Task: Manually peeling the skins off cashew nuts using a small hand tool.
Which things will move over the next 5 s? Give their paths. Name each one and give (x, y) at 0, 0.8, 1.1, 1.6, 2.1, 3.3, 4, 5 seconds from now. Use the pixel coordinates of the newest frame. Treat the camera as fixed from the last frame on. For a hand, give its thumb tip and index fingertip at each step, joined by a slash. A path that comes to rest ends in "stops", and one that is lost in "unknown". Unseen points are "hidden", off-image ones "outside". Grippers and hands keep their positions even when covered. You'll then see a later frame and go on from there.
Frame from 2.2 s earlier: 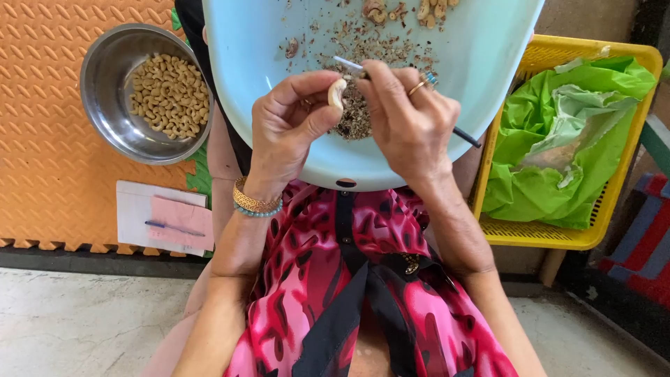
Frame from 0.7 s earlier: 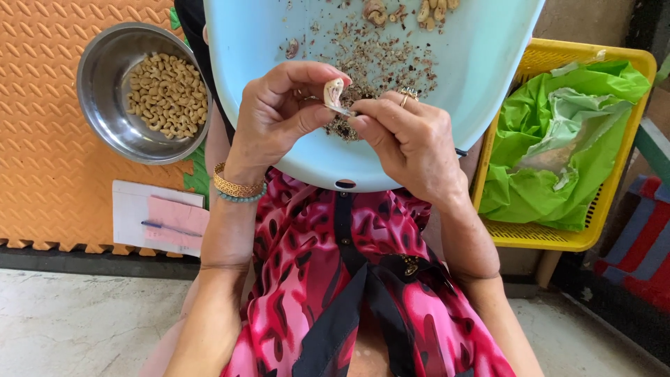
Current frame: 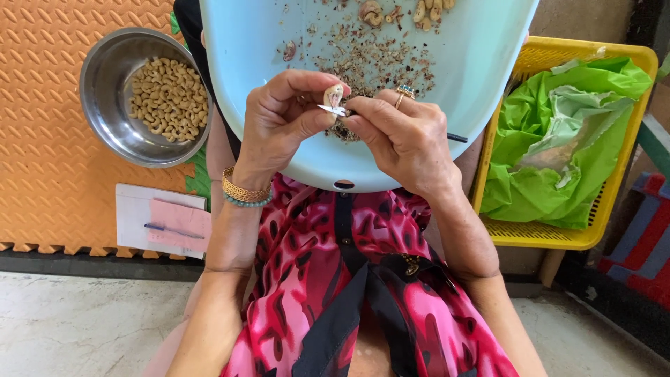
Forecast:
small black-handled peeling knife: (347, 112) (353, 109) (349, 103) (355, 93) (356, 102) (355, 114) (353, 102) (361, 105)
cashew nut: (333, 97) (337, 92) (336, 94) (334, 91) (333, 95) (335, 95) (335, 94) (346, 90)
left hand: (333, 123)/(328, 84) (336, 117)/(332, 82) (337, 115)/(330, 79) (341, 111)/(332, 76) (336, 114)/(333, 79) (335, 113)/(331, 78) (332, 110)/(331, 79) (347, 118)/(344, 75)
right hand: (349, 118)/(350, 105) (360, 108)/(352, 106) (356, 105)/(351, 97) (361, 97)/(355, 87) (365, 104)/(352, 100) (366, 114)/(353, 118) (358, 102)/(356, 94) (364, 112)/(362, 99)

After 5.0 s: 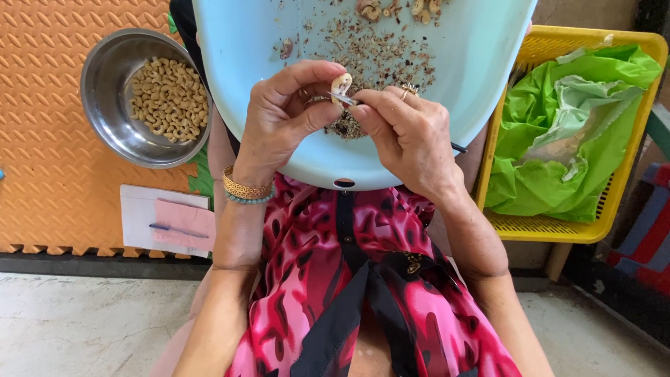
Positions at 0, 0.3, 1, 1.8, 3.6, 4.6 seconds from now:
small black-handled peeling knife: (356, 103) (352, 110) (350, 103) (360, 78) (433, 87) (383, 82)
left hand: (341, 117)/(338, 73) (340, 119)/(334, 75) (341, 120)/(336, 79) (325, 112)/(331, 77) outside (361, 60)/(372, 30)
right hand: (359, 110)/(356, 97) (356, 117)/(355, 105) (353, 101)/(355, 91) (365, 79)/(368, 64) (436, 101)/(419, 84) (397, 87)/(393, 57)

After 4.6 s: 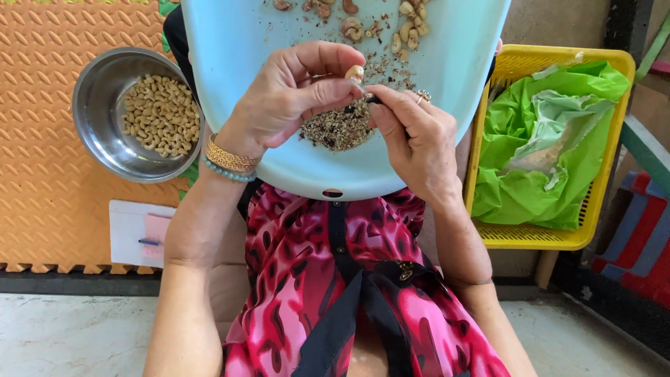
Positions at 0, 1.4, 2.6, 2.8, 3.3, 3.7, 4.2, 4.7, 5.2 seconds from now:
small black-handled peeling knife: (372, 98) (372, 101) (372, 98) (370, 96) (367, 100) (364, 96) (367, 99) (367, 107) (364, 111)
cashew nut: (355, 74) (351, 80) (342, 78) (345, 82) (344, 86) (344, 82) (346, 84) (343, 87) (347, 98)
left hand: (350, 79)/(360, 52) (335, 86)/(348, 68) (326, 87)/(337, 68) (328, 89)/(340, 70) (329, 91)/(340, 74) (336, 100)/(342, 73) (342, 100)/(346, 77) (340, 106)/(343, 81) (342, 115)/(343, 89)
right hand: (384, 102)/(380, 75) (377, 112)/(369, 92) (372, 105)/(371, 84) (375, 104)/(369, 86) (372, 107)/(361, 91) (372, 105)/(360, 90) (376, 110)/(364, 93) (371, 117)/(365, 98) (368, 121)/(366, 100)

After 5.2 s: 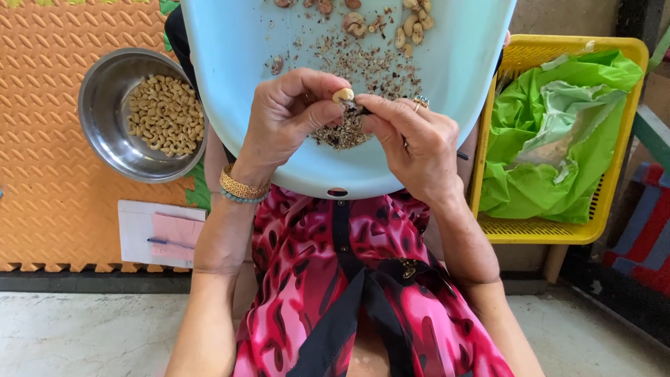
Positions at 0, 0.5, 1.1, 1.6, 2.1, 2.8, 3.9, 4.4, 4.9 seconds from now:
small black-handled peeling knife: (361, 109) (357, 111) (359, 108) (374, 108) (386, 103) (441, 123) (386, 116) (433, 60) (400, 68)
cashew nut: (343, 96) (339, 99) (338, 95) (330, 97) (205, 97) (185, 63) hidden hidden hidden
cashew nut: hidden hidden hidden hidden hidden hidden hidden (403, 56) (368, 80)
left hand: (340, 114)/(339, 88) (335, 115)/(337, 90) (334, 111)/(337, 87) (328, 114)/(335, 86) (203, 113)/(199, 83) (163, 73)/(180, 65) outside (393, 82)/(417, 39) (358, 104)/(370, 60)
right hand: (365, 119)/(362, 98) (363, 119)/(361, 99) (368, 117)/(358, 99) (386, 117)/(369, 100) (391, 112)/(383, 94) (445, 134)/(438, 116) (392, 128)/(390, 111) (406, 66)/(425, 33) (378, 83)/(383, 61)

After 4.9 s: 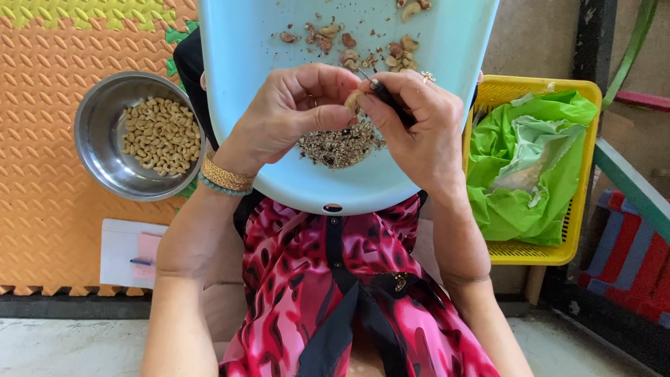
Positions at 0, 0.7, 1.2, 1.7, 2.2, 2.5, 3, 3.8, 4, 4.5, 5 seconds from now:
small black-handled peeling knife: (381, 91) (368, 99) (360, 104) (352, 119) (348, 119) (351, 120) (343, 120) (351, 117) (351, 118) (357, 106) (354, 108)
cashew nut: (354, 101) (337, 91) (335, 99) (331, 98) (330, 100) (330, 105) (327, 107) (330, 109) (329, 104) (331, 102) (331, 112)
left hand: (345, 121)/(356, 84) (331, 104)/(330, 80) (336, 122)/(337, 82) (332, 123)/(336, 83) (330, 123)/(335, 85) (328, 127)/(335, 93) (326, 127)/(331, 93) (330, 128)/(336, 99) (330, 123)/(333, 89) (331, 120)/(325, 93) (324, 131)/(328, 96)
right hand: (362, 104)/(367, 85) (350, 110)/(354, 90) (345, 117)/(346, 106) (352, 126)/(347, 105) (352, 123)/(348, 105) (350, 125)/(346, 107) (349, 122)/(351, 105) (354, 122)/(350, 113) (359, 123)/(348, 117) (343, 116)/(349, 93) (341, 110)/(339, 91)

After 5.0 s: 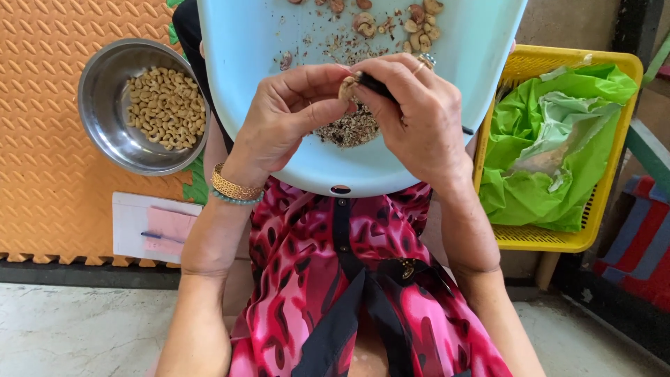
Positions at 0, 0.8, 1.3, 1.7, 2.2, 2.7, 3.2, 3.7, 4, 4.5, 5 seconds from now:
small black-handled peeling knife: (375, 85) (361, 102) (361, 97) (364, 100) (360, 102) (363, 97) (364, 105) (361, 101) (361, 97) (385, 95) (382, 88)
left hand: (340, 110)/(346, 70) (332, 105)/(333, 72) (333, 104)/(332, 71) (347, 107)/(340, 79) (349, 106)/(339, 76) (351, 104)/(341, 78) (331, 108)/(334, 76) (331, 106)/(335, 78) (328, 104)/(332, 76) (328, 107)/(338, 80) (337, 94)/(338, 63)
right hand: (360, 87)/(359, 65) (366, 108)/(359, 86) (370, 98)/(366, 81) (371, 102)/(361, 87) (368, 105)/(359, 90) (373, 98)/(365, 80) (367, 113)/(364, 93) (368, 102)/(367, 87) (369, 94)/(364, 81) (368, 104)/(372, 75) (368, 104)/(364, 86)

